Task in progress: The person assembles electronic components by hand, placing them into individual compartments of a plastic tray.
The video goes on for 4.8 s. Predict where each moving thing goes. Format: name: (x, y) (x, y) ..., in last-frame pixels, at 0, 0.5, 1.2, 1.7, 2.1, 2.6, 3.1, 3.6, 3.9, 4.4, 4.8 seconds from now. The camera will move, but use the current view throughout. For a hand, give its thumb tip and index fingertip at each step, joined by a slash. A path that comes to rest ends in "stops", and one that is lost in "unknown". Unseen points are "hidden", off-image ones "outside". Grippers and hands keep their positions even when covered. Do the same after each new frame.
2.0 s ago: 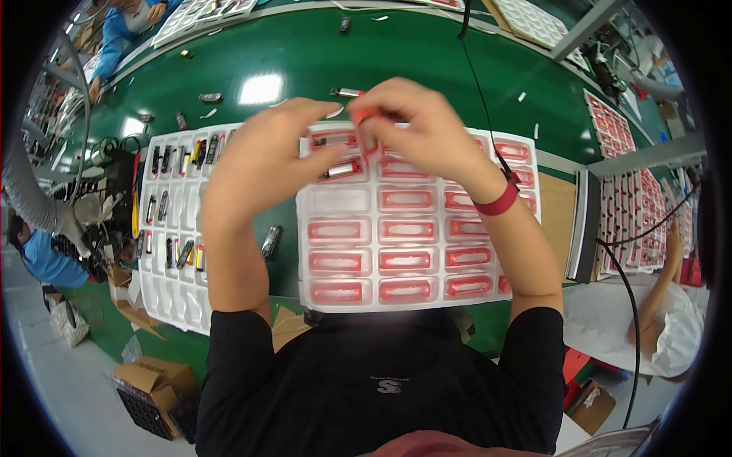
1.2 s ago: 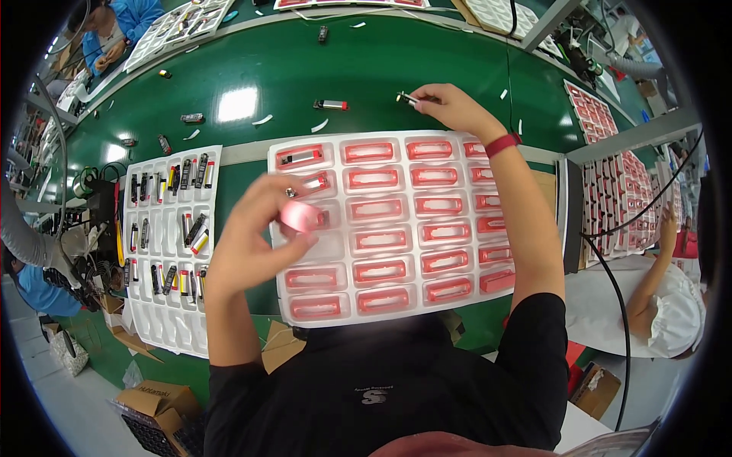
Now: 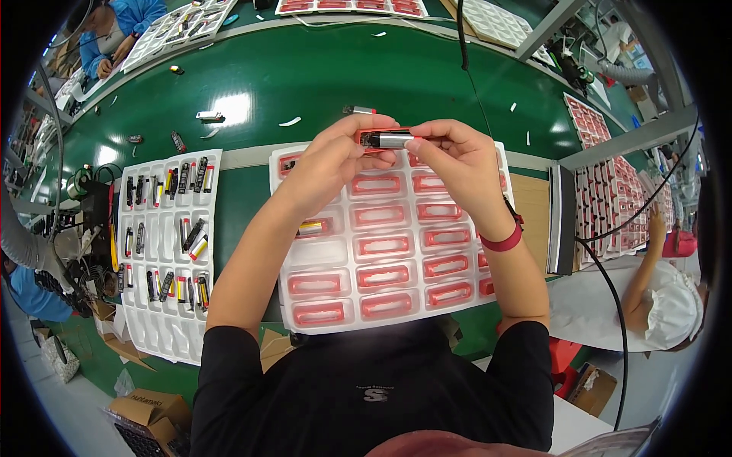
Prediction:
red plastic casing: (384, 139) (386, 135) (398, 150) (396, 144) (340, 226) (328, 251) stops
red plastic casing: (315, 284) (315, 284) (315, 284) (315, 284) (315, 284) (315, 284) (326, 272) (387, 180) (391, 187) (391, 191) (399, 199)
black and silver battery module: (389, 141) (387, 141) hidden hidden (340, 225) (321, 251) stops
black and silver battery module: (360, 111) (360, 111) (360, 111) (360, 111) (410, 114) (393, 126) (408, 168) (423, 185) (422, 196) (415, 196) (403, 200)
left hand: (360, 144)/(390, 120) (368, 151)/(392, 127) (373, 163)/(390, 141) (375, 151)/(390, 128) (322, 218)/(328, 210) (315, 279)/(319, 268) (320, 277)/(329, 253) (388, 198)/(399, 160) (388, 210)/(401, 184) (392, 220)/(400, 176) (396, 217)/(406, 178)
right hand: (414, 143)/(411, 131) (409, 150)/(408, 131) (421, 161)/(417, 135) (415, 155)/(410, 132) (411, 118)/(409, 103) (406, 135)/(401, 121) (420, 186)/(412, 162) (438, 195)/(432, 175) (436, 204)/(426, 186) (430, 209)/(425, 191) (427, 210)/(422, 197)

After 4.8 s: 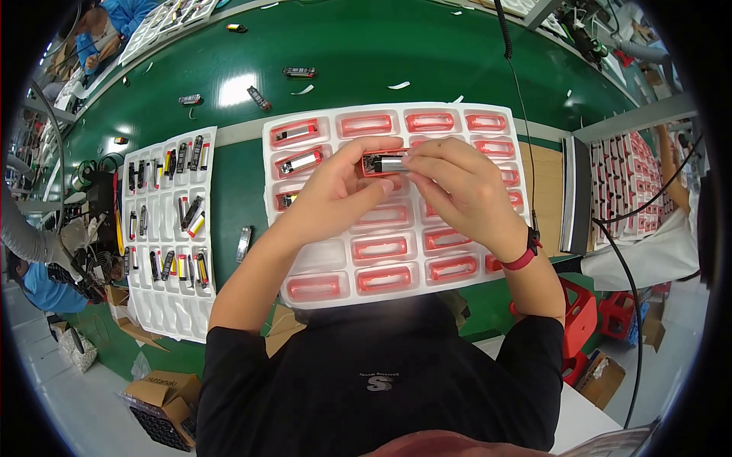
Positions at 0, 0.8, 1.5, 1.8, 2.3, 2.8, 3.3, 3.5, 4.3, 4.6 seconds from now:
red plastic casing: (387, 163) (386, 155) (380, 169) (317, 219) (318, 252) stops
red plastic casing: (313, 288) (313, 288) (313, 288) (313, 288) (313, 288) (293, 248) (360, 163) (369, 160) (367, 173) (372, 173)
black and silver battery module: (389, 163) (387, 161) (351, 205) (336, 224) (314, 252) stops
battery module with yellow tape: (300, 72) (300, 72) (300, 72) (300, 72) (352, 63) (404, 133) (434, 150) (425, 158) (402, 171) (377, 175)
left hand: (388, 184)/(398, 142) (379, 167)/(393, 143) (353, 178)/(369, 149) (305, 218)/(316, 201) (315, 281)/(315, 265) (281, 246)/(288, 211) (351, 169)/(355, 144) (381, 185)/(386, 148) (362, 185)/(374, 150) (365, 190)/(383, 151)
right hand: (421, 176)/(413, 161) (419, 166)/(412, 141) (408, 170)/(397, 149) (364, 111)/(364, 104) (367, 69)/(365, 58) (409, 146)/(413, 125) (428, 160)/(421, 140) (422, 169)/(413, 151) (418, 185)/(410, 174) (402, 181)/(401, 170)

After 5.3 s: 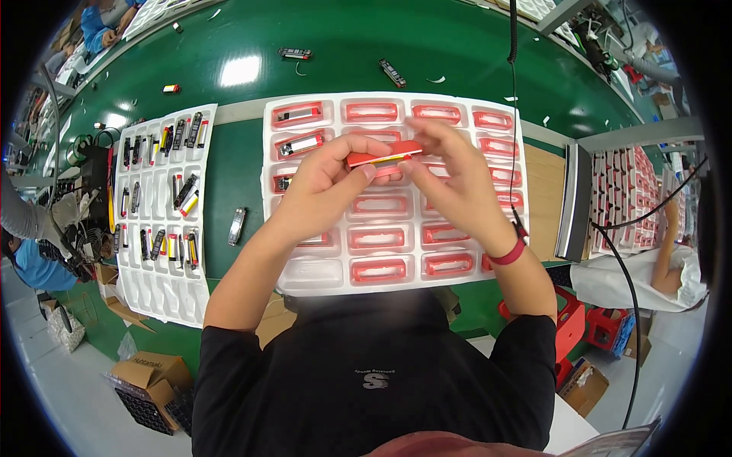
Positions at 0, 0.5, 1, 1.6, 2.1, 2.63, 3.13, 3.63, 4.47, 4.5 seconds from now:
red plastic casing: (383, 152) (375, 170) (327, 237) (316, 270) stops
red plastic casing: (372, 112) (372, 112) (372, 112) (372, 112) (382, 113) (388, 96) (409, 111) (415, 114) (413, 125) (413, 125)
battery module with yellow tape: (387, 159) hidden hidden (316, 270) stops
battery module with yellow tape: (392, 73) (392, 73) (392, 73) (434, 63) (471, 100) (457, 88) (433, 101) (435, 106) hidden hidden
left hand: (373, 170)/(390, 150) (346, 183)/(363, 151) (307, 246)/(319, 222) (303, 272)/(307, 262) (379, 122)/(384, 107) (376, 107)/(392, 80) (392, 130)/(402, 98) (399, 134)/(413, 100) (397, 134)/(411, 111) (397, 135)/(410, 113)
right hand: (408, 168)/(403, 138) (406, 175)/(388, 149) (390, 123)/(386, 110) (434, 60)/(423, 57) (469, 99)/(452, 91) (457, 105)/(448, 87) (444, 116)/(444, 97) (444, 115)/(444, 101) (439, 132)/(430, 106) (438, 134)/(429, 107)

